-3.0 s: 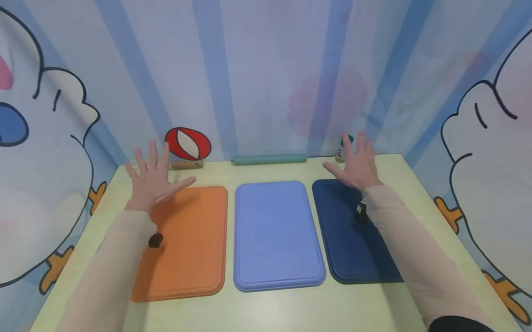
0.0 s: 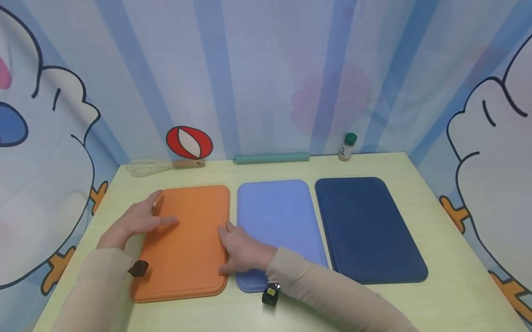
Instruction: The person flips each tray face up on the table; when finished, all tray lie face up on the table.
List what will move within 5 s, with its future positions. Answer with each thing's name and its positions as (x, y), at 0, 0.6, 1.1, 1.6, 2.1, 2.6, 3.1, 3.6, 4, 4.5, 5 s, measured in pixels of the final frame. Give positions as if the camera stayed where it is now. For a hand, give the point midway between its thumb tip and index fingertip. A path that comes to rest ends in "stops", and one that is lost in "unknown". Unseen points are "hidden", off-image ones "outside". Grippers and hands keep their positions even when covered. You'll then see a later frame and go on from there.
orange tray: (186, 240) (186, 240) (186, 240) (186, 240) (185, 240) (182, 238) (183, 235) (184, 233) (186, 230) (189, 227) (194, 224)
left hand: (177, 201) (178, 202) (176, 202) (175, 204) (169, 203) (160, 202) (159, 200) (160, 197) (164, 192) (170, 185) (176, 181)

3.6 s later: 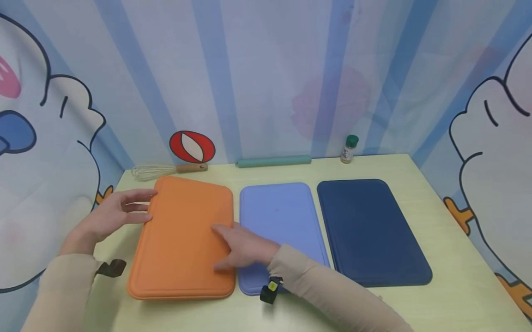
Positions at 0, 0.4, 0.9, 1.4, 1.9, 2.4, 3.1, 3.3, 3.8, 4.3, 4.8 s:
orange tray: (187, 236) (189, 233) (192, 230) (197, 227) (200, 225) (203, 224) (207, 223) (207, 222) (198, 224) (197, 223) (194, 222)
left hand: (164, 200) (167, 195) (173, 188) (179, 184) (186, 180) (192, 178) (200, 174) (203, 174) (212, 176) stops
right hand: (215, 238) (195, 231) (177, 227) (169, 227) (167, 227) (170, 223) (181, 219) (187, 217) (197, 219) (200, 219) (208, 214)

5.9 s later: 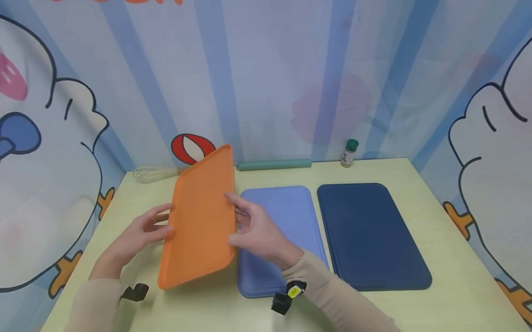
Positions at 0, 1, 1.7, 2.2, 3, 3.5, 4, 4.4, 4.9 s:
orange tray: (200, 219) (196, 219) (193, 226) (189, 232) (186, 237) (186, 239) stops
left hand: (182, 212) (172, 224) (166, 224) (162, 228) (161, 231) stops
right hand: (230, 210) (233, 214) (235, 226) (233, 234) (231, 237) (229, 240) stops

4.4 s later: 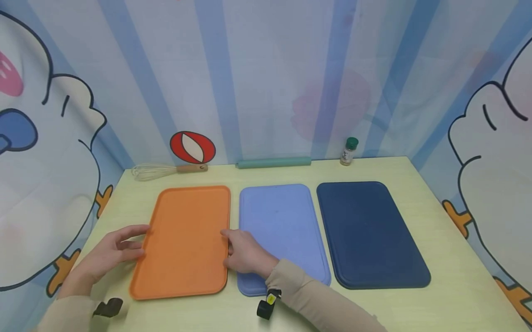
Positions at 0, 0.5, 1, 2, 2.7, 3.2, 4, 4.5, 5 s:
left hand: (159, 233) (159, 232) (165, 222) (224, 217) (253, 214) (256, 212) (258, 211) (257, 209) (253, 207)
right hand: (225, 240) (225, 239) (229, 237) (274, 220) (302, 222) (305, 231) stops

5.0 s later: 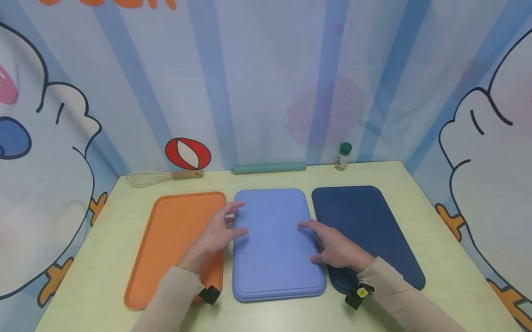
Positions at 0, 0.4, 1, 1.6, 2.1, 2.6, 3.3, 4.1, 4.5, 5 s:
light blue tray: (277, 243) (277, 241) (278, 238) (277, 235) (278, 231) (278, 228) (276, 226) (277, 223) (276, 223) (273, 222)
left hand: (248, 212) (243, 208) (243, 205) (245, 199) (249, 194) (251, 191) (252, 188) (255, 182) (254, 181) (254, 176)
right hand: (302, 236) (301, 235) (293, 229) (274, 222) (255, 222) (242, 226) (238, 227) (243, 226) (243, 226) (245, 218)

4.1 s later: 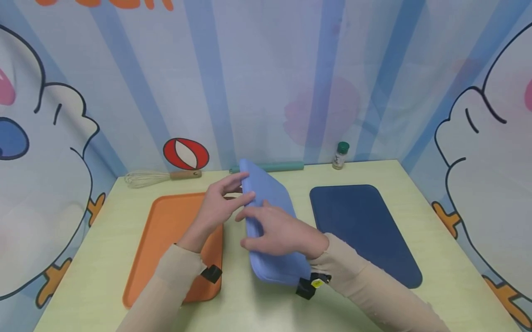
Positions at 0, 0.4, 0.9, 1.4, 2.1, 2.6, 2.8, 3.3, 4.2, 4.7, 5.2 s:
light blue tray: (275, 222) (274, 222) (271, 221) (267, 221) (264, 222) (262, 223) (262, 223) (261, 221) (261, 216) (267, 212) (274, 209)
left hand: (253, 182) (252, 180) (252, 176) (252, 172) (257, 170) (263, 172) (266, 173) (267, 170) (262, 172) (249, 178) (235, 191)
right hand: (241, 225) (241, 225) (243, 217) (245, 210) (250, 205) (255, 207) (256, 208) (263, 204) (280, 201) (289, 198) (301, 198)

